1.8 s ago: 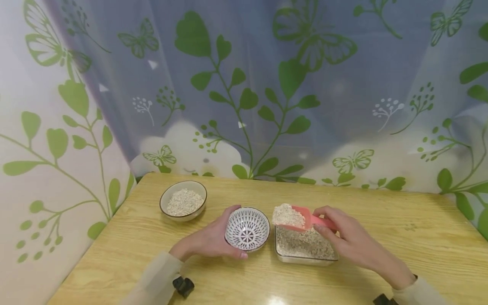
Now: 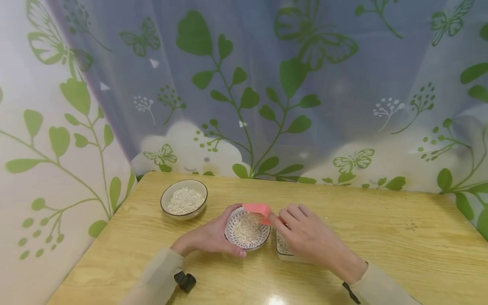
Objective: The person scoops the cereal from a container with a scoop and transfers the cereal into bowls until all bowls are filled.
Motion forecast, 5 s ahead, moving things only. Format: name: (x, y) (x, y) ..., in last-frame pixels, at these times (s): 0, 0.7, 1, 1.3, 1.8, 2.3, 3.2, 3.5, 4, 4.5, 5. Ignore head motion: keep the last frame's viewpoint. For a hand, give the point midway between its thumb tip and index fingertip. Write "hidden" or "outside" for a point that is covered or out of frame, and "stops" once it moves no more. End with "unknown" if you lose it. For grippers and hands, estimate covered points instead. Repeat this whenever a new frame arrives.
pink plastic scoop: (258, 212) (268, 210) (290, 205) (312, 216) (322, 236) (322, 243) (340, 232) (343, 231) (332, 230) (319, 228) (313, 231)
white bowl with dark pattern: (248, 229) (247, 226) (245, 220) stops
rectangular glass cereal container: (306, 241) (306, 241) (306, 241) (306, 241) (306, 241) (306, 241) (318, 239) stops
left hand: (244, 222) (243, 220) (241, 216) (240, 213) (270, 223) (285, 233) (298, 227) stops
right hand: (275, 216) (287, 209) (306, 207) (324, 213) (330, 227) (329, 233) (343, 228) (345, 229) (336, 226) (326, 225) (320, 227)

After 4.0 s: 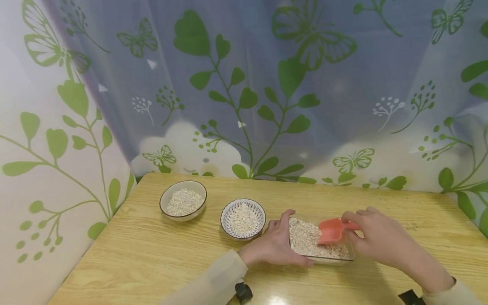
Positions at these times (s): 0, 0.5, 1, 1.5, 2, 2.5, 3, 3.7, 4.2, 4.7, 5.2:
pink plastic scoop: (332, 230) (319, 229) (313, 232) (313, 232) (316, 230) (324, 226) (334, 212) (331, 209) (325, 208) (310, 203) (288, 202)
left hand: (301, 231) (301, 230) (302, 229) (302, 230) (301, 230) (301, 229) (301, 230) (289, 213) (251, 201) (242, 209) (243, 212)
right hand: (336, 227) (326, 225) (320, 227) (322, 228) (326, 227) (335, 224) (345, 215) (344, 214) (338, 211) (324, 206) (301, 205)

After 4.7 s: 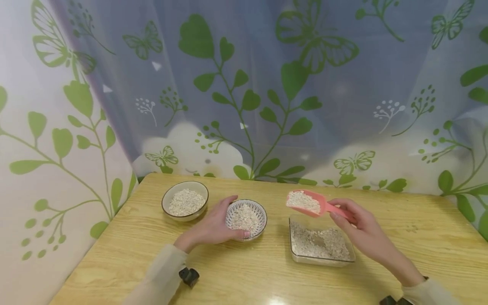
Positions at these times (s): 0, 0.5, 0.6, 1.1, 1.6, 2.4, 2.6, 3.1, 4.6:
pink plastic scoop: (311, 204) (289, 203) (285, 203) (263, 210) (259, 210) (256, 208) (256, 209) (259, 210) (330, 225)
left hand: (244, 210) (245, 213) (245, 213) (245, 214) (245, 214) (245, 214) (245, 214) (244, 213) (307, 229)
right hand: (325, 207) (302, 206) (298, 206) (278, 210) (273, 212) (271, 215) (272, 215) (277, 213) (341, 217)

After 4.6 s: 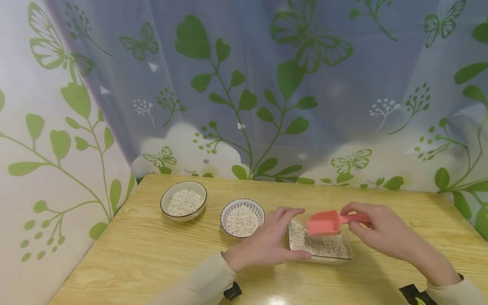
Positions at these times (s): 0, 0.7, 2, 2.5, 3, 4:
pink plastic scoop: (327, 223) (346, 239) (316, 230) (311, 230) (314, 230) (332, 210)
right hand: (338, 216) (348, 226) (325, 225) (318, 227) (322, 225) (343, 212)

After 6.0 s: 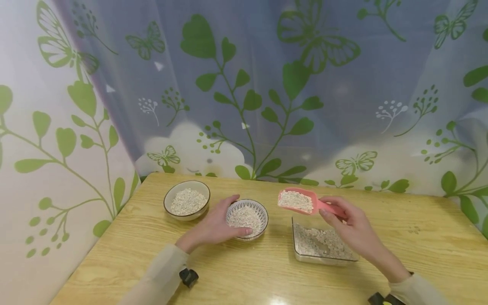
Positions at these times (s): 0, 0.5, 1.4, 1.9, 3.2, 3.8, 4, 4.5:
pink plastic scoop: (302, 202) (283, 202) (261, 209) (257, 210) (288, 205) (321, 216) (329, 220) (335, 237)
left hand: (245, 208) (246, 213) (246, 213) (246, 213) (255, 210) (274, 215) (281, 217) (305, 229)
right hand: (315, 203) (295, 203) (272, 210) (272, 215) (302, 207) (335, 213) (342, 216) (345, 229)

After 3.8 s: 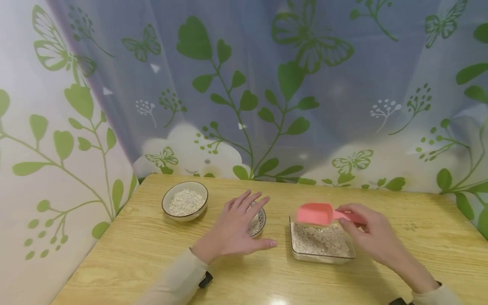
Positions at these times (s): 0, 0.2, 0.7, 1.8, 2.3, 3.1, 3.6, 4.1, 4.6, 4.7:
pink plastic scoop: (318, 214) (326, 218) (331, 235) (345, 239) (322, 234) (313, 233) (314, 230) (338, 215) (336, 209) (336, 207)
left hand: (271, 214) (278, 216) (302, 228) stops
right hand: (332, 212) (338, 214) (342, 227) (345, 229) (328, 228) (323, 228) (326, 225) (348, 217) (350, 212) (350, 211)

